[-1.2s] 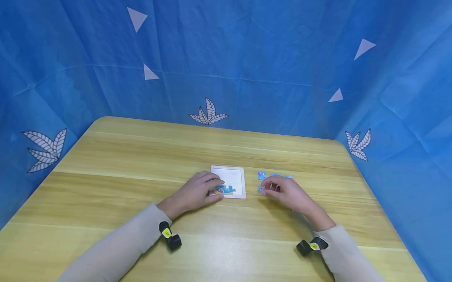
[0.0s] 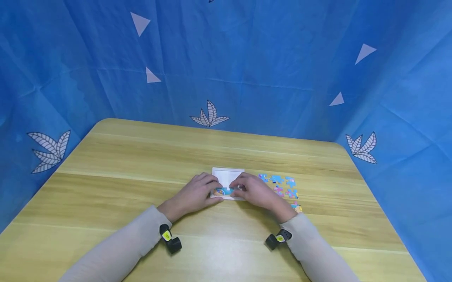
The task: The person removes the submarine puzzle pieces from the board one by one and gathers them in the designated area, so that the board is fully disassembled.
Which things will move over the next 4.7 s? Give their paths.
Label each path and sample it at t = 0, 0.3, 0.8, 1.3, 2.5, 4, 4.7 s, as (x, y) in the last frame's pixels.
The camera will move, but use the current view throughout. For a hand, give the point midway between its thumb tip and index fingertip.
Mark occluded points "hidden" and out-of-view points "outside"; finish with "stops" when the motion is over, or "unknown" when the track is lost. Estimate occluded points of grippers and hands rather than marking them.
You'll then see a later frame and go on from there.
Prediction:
blue edge puzzle piece: (229, 192) (229, 192) (227, 192) (227, 192) (229, 192) (262, 194) (276, 202)
right hand: (232, 189) (232, 190) (230, 190) (230, 191) (231, 190) (262, 189) (275, 196)

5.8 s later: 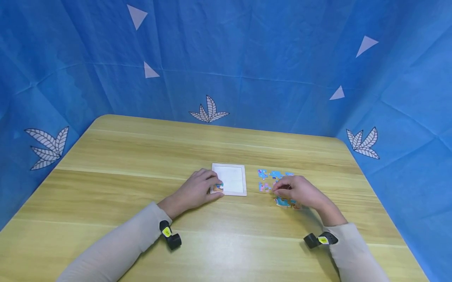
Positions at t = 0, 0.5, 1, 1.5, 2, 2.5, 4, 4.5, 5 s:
orange and blue corner puzzle piece: (218, 188) (218, 188) (218, 188) (218, 188) (217, 187) (217, 186) (260, 193) (267, 199) (267, 200)
right hand: (275, 191) (255, 188) (235, 185) (223, 183) (219, 183) (221, 181) (259, 186) (265, 190) (264, 192)

